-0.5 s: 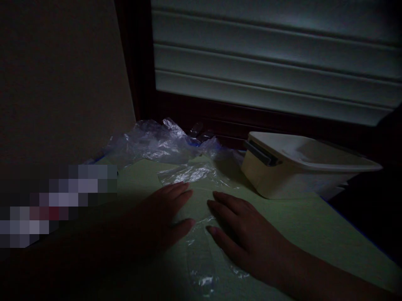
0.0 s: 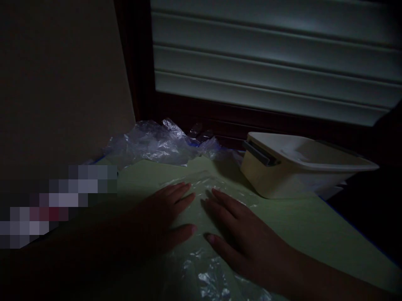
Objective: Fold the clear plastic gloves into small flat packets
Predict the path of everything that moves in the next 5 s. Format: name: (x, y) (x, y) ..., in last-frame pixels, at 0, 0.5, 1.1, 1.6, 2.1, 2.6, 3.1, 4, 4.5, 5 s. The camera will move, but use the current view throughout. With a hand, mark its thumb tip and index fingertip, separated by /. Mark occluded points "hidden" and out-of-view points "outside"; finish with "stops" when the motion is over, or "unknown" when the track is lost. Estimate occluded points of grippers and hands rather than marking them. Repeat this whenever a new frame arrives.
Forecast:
clear plastic glove: (204, 226) (208, 227) (208, 222) (204, 219) (201, 214) (206, 212) (207, 212) (206, 212) stops
left hand: (190, 229)/(196, 197) (189, 214)/(193, 195) (188, 216)/(185, 189) (187, 210)/(182, 187) (185, 209)/(182, 187) (186, 210)/(182, 189) (186, 210)/(182, 189) (186, 212)/(181, 189) (177, 228)/(191, 230) (189, 227)/(191, 233)
right hand: (212, 236)/(205, 202) (218, 210)/(218, 185) (214, 196)/(214, 181) (220, 207)/(217, 182) (204, 222)/(207, 194) (191, 297)/(196, 281) outside/(197, 287) (199, 272)/(197, 289) (210, 225)/(209, 239) (212, 212)/(211, 222)

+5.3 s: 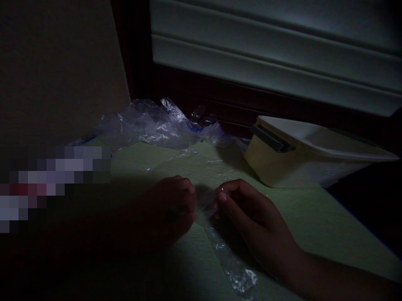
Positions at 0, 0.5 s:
right hand: (217, 195)/(216, 206) (217, 196)/(220, 180)

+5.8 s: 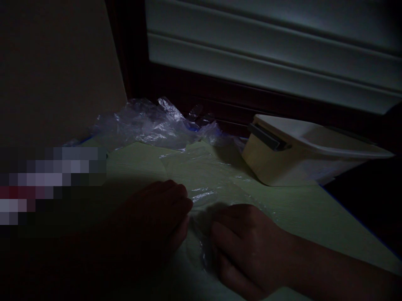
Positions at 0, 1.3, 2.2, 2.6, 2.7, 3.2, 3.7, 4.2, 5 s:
left hand: (181, 213)/(186, 221) (188, 211)/(184, 223) (205, 235)/(190, 242) (205, 235)/(182, 243) (206, 238)/(186, 241) (201, 229)/(191, 233) (205, 230)/(195, 232) (194, 220)/(192, 229) (185, 208)/(189, 213)
right hand: (214, 250)/(212, 258) (208, 223)/(196, 212) (205, 207)/(204, 217) (204, 208)/(203, 209) (204, 207)/(203, 207) (209, 202)/(204, 189) (205, 210)/(202, 218) (203, 217)/(199, 222) (206, 209)/(204, 218)

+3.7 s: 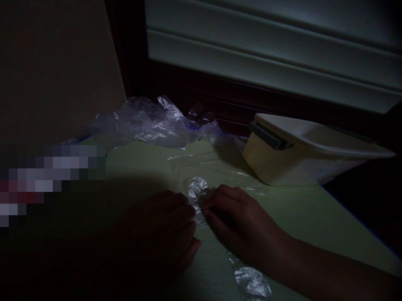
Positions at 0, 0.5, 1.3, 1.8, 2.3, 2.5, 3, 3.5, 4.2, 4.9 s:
left hand: (205, 231)/(194, 232) (194, 220)/(191, 230) (184, 208)/(189, 213) (175, 200)/(189, 201) (176, 217)/(185, 229) (174, 214)/(184, 225) unknown
right hand: (205, 210)/(202, 218) (203, 217)/(199, 222) (206, 209)/(204, 218) (215, 200)/(209, 203) (213, 204)/(208, 212) (214, 202)/(210, 208) (215, 208)/(209, 212) (200, 277)/(198, 270) (205, 262)/(206, 274) (211, 260)/(219, 274)

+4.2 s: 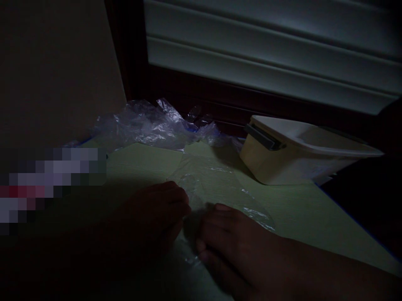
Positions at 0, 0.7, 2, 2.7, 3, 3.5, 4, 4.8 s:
left hand: (179, 212)/(182, 225) (179, 221)/(184, 229) (187, 214)/(188, 221) (185, 212)/(189, 215) (183, 209)/(191, 221) (175, 207)/(190, 216) (186, 214)/(191, 221) (185, 217)/(191, 225)
right hand: (203, 257)/(204, 269) (208, 254)/(216, 266) (206, 238)/(201, 236) (207, 212)/(207, 210) (213, 201)/(216, 166) (212, 206)/(202, 202) (211, 203)/(205, 207) (217, 189)/(217, 193)

